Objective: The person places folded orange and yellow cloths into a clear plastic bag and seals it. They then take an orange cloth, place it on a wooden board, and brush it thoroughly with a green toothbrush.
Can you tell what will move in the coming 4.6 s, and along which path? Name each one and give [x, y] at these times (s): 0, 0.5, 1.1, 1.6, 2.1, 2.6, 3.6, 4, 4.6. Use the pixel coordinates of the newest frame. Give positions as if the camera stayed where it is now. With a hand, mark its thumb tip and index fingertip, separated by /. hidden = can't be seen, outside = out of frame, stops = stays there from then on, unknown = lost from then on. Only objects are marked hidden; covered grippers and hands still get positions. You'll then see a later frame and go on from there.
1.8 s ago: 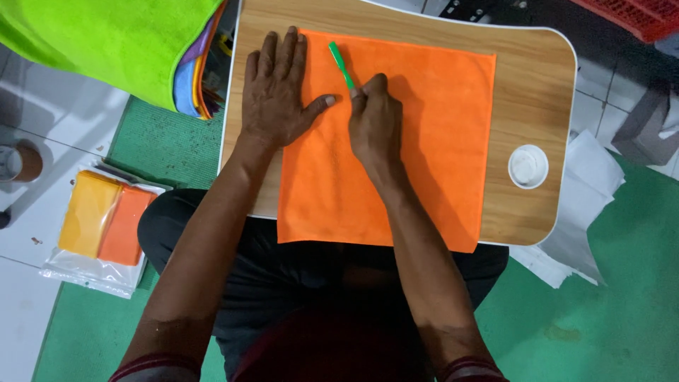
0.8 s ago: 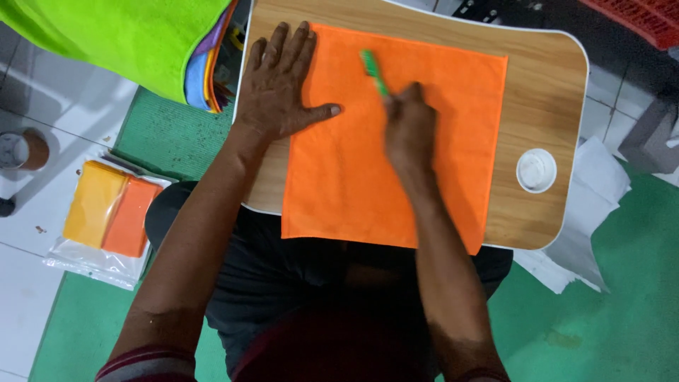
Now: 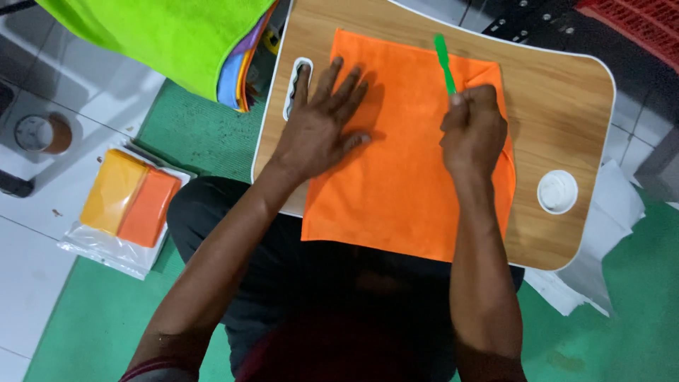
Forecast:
green toothbrush: [449, 76] [475, 114] [368, 45] [362, 89] [407, 70] [441, 119] [543, 170] [434, 145] [430, 153]
left hand: [374, 137]/[367, 80] [367, 144]/[365, 97] [357, 148]/[366, 120] [359, 151]/[367, 120] [355, 134]/[362, 101] [371, 143]/[358, 61] stops
right hand: [459, 99]/[460, 106] [490, 121]/[489, 130] [371, 38]/[394, 50] [378, 85]/[392, 89] [424, 86]/[423, 90] [458, 142]/[452, 143] [553, 198]/[547, 191] [449, 166]/[445, 169] [440, 173]/[437, 184]

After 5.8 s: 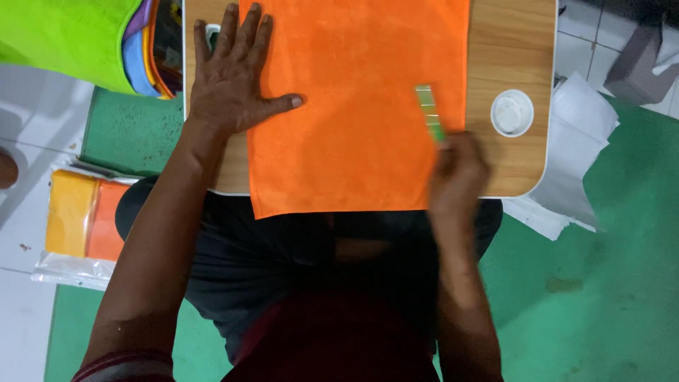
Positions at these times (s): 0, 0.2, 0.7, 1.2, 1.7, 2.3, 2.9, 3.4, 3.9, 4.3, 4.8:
green toothbrush: [433, 123] [398, 120] [383, 115] [477, 131] [436, 131] [269, 118] [279, 190] [276, 201] [326, 104] [285, 100] [350, 99]
orange cloth: [354, 102] [354, 102] [354, 102] [354, 102] [354, 102] [354, 102] [354, 102] [354, 102] [342, 82] [337, 89] [337, 89]
left hand: [303, 102]/[269, 16] [301, 101]/[269, 17] [303, 102]/[270, 16] [298, 104]/[269, 18] [290, 80]/[268, 20] [282, 40]/outside [285, 36]/outside [284, 39]/outside outside [294, 159]/[270, 115] [273, 120]/[279, 86]
right hand: [449, 154]/[441, 150] [414, 140]/[412, 148] [403, 137]/[397, 140] [489, 159]/[483, 155] [448, 157]/[442, 152] [298, 124]/[299, 130] [304, 193]/[304, 197] [300, 211]/[299, 215] [348, 121]/[346, 126] [306, 114]/[305, 116] [370, 122]/[367, 124]

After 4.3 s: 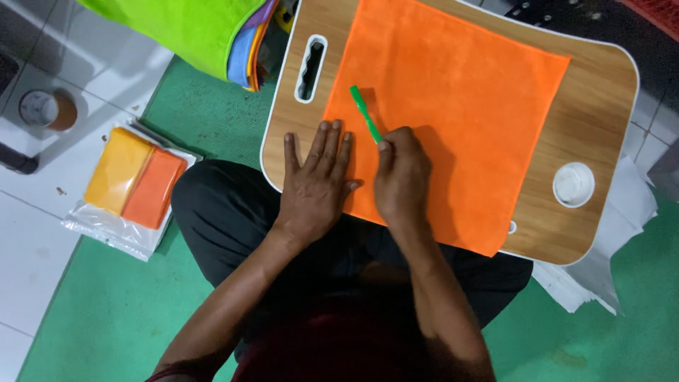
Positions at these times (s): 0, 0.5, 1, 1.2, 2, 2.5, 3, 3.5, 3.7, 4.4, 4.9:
green toothbrush: [370, 123] [433, 136] [461, 159] [538, 197] [493, 182] [508, 185] [478, 189] [560, 224] [458, 207] [456, 237] [527, 270]
left hand: [363, 179]/[353, 134] [350, 138]/[366, 108] [368, 116]/[366, 66] [368, 114]/[366, 66] [462, 126]/[477, 75] [415, 176]/[435, 117] [405, 177]/[424, 116] [402, 186]/[421, 115] [400, 187]/[421, 115] [401, 187]/[422, 115] [398, 194]/[422, 130]
right hand: [386, 140]/[384, 142] [447, 163]/[444, 163] [475, 185]/[470, 184] [547, 221]/[545, 220] [500, 212]/[496, 210] [514, 212]/[510, 212] [489, 222]/[481, 219] [566, 251]/[560, 252] [469, 228]/[464, 229] [469, 259]/[461, 258] [534, 294]/[529, 293]

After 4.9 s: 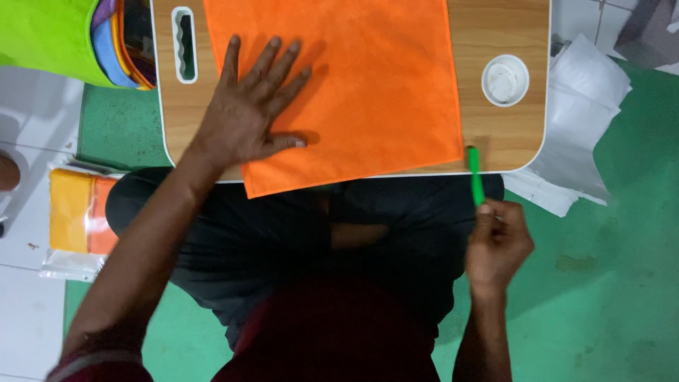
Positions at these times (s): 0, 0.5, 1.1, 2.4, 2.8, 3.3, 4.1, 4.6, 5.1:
green toothbrush: [476, 185] [494, 181] [474, 185] [389, 189] [296, 179] [358, 175] [450, 108] [479, 55] [478, 47]
orange cloth: [336, 70] [336, 70] [336, 70] [336, 70] [336, 70] [330, 65] [326, 65] [336, 45] [341, 16]
left hand: [310, 144]/[311, 68] [320, 174]/[318, 102] [316, 192]/[315, 102] [285, 194]/[263, 92] [290, 192]/[250, 87] [286, 194]/[249, 88] [290, 193]/[253, 88] [293, 174]/[262, 66] outside
right hand: [487, 206]/[484, 207] [505, 202]/[498, 204] [485, 207]/[478, 206] [408, 209]/[404, 207] [317, 194]/[313, 196] [374, 195]/[370, 195] [441, 124]/[448, 115] [473, 79]/[484, 77] [472, 61]/[483, 75]

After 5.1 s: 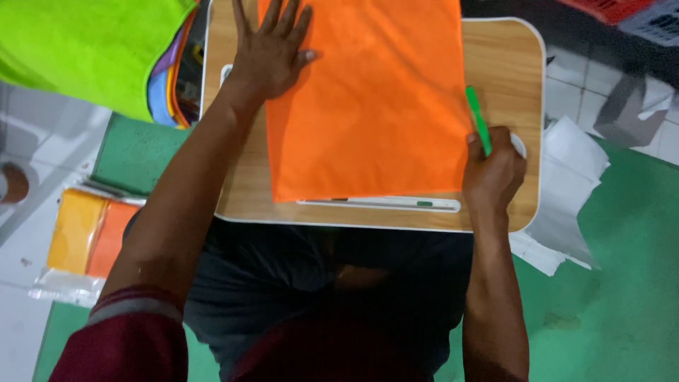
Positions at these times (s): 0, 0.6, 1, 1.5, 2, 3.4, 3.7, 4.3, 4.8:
green toothbrush: [481, 125] [317, 168] [424, 185] [351, 162] [315, 155] [425, 145] [474, 162] [454, 181] [491, 205]
left hand: [319, 53]/[310, 7] [313, 193]/[288, 110] [312, 194]/[287, 112] [310, 197]/[284, 110] stops
right hand: [474, 135]/[484, 148] [332, 182]/[341, 187] [440, 207]/[437, 208] [365, 179]/[365, 185] [331, 170]/[335, 177] [434, 169]/[429, 171] [483, 193]/[471, 190] [466, 209]/[461, 206] [498, 226]/[500, 230]

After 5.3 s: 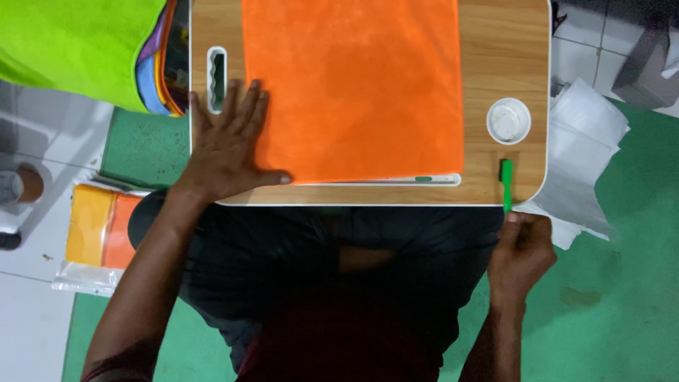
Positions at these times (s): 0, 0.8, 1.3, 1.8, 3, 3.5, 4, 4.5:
green toothbrush: [507, 195] [424, 202] [456, 215] [659, 89] [320, 23] [280, 21] [331, 19] [450, 13]
orange cloth: [353, 74] [342, 73] [336, 79] [364, 133] [361, 99] stops
left hand: [296, 177]/[268, 89] [265, 178]/[264, 173] [243, 165]/[240, 163] outside [285, 46]/[261, 0] [283, 39]/outside [285, 39]/outside [285, 38]/outside
right hand: [517, 215]/[514, 222] [418, 182]/[423, 175] [453, 182]/[463, 171] outside/[660, 24] [342, 47]/[335, 53] [297, 45]/[302, 51] [359, 45]/[350, 47] [470, 44]/[462, 38]

